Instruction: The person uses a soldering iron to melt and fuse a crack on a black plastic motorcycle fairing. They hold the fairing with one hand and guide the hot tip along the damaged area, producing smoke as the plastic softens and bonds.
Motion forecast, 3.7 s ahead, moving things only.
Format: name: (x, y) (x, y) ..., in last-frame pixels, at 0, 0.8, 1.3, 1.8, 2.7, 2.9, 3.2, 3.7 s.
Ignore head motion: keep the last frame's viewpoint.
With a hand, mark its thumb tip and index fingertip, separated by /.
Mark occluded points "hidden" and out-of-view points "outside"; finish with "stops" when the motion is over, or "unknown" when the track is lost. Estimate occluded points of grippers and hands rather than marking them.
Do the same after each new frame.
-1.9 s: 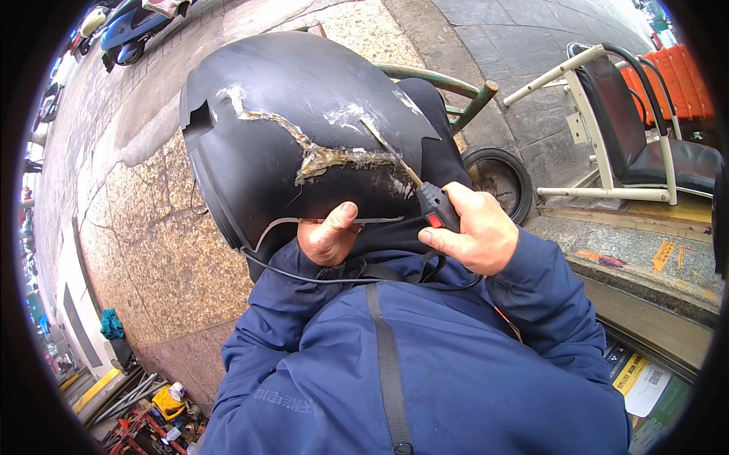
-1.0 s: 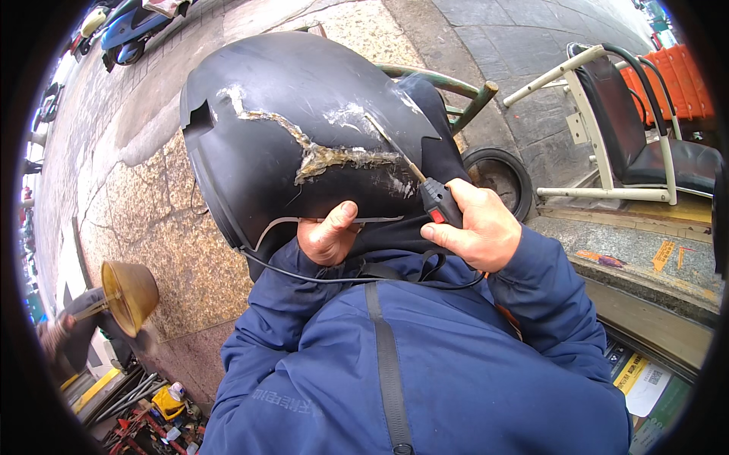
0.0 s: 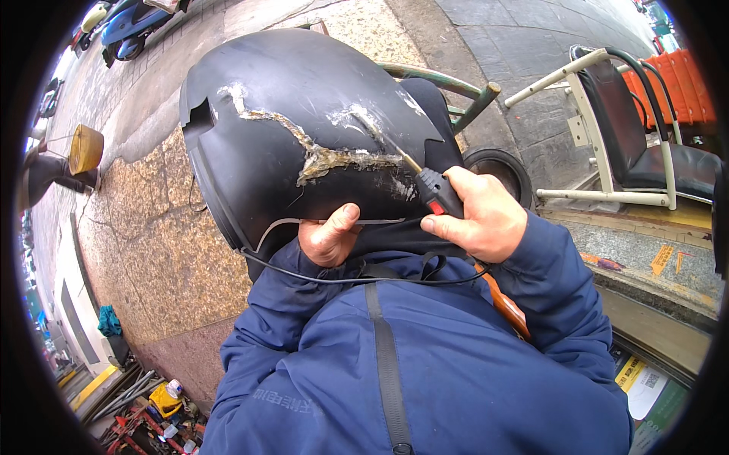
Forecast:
cracked black plastic fairing: (311, 136) (307, 133) (278, 132) (251, 144) (250, 143) (249, 143) (246, 145) (236, 148)
black-handled soldering iron with red switch: (423, 174) (419, 159) (416, 134) (394, 150) (365, 137) (363, 139) (359, 146) (348, 144)
left hand: (353, 211)/(360, 167) (350, 212)/(352, 163) (317, 221)/(305, 156) (272, 243)/(266, 164) (245, 242)/(239, 162) (244, 242)/(240, 165) (240, 246)/(238, 168) (231, 242)/(229, 167)
right hand: (426, 223)/(447, 200) (426, 211)/(446, 186) (429, 187)/(440, 160) (416, 198)/(421, 165) (395, 171)/(391, 141) (394, 173)/(387, 143) (392, 178)/(384, 149) (380, 175)/(373, 147)

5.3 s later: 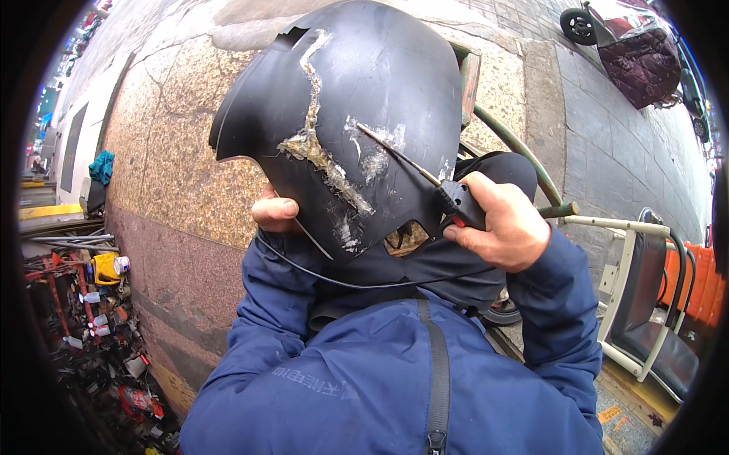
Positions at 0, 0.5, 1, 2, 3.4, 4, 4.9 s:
cracked black plastic fairing: (343, 118) (344, 119) (344, 120) (345, 119) (356, 122) (354, 121) (407, 135)
black-handled soldering iron with red switch: (440, 185) (439, 186) (439, 186) (436, 183) (448, 176) (448, 186) (512, 210)
left hand: (279, 211)/(321, 137) (279, 211)/(320, 137) (286, 210)/(323, 140) (282, 209)/(325, 137) (303, 212)/(345, 143) (305, 214)/(350, 147) (389, 238)/(418, 171)
right hand: (452, 233)/(458, 200) (451, 234)/(458, 201) (451, 233)/(458, 200) (450, 234)/(454, 197) (459, 225)/(470, 191) (459, 234)/(469, 197) (489, 255)/(508, 236)

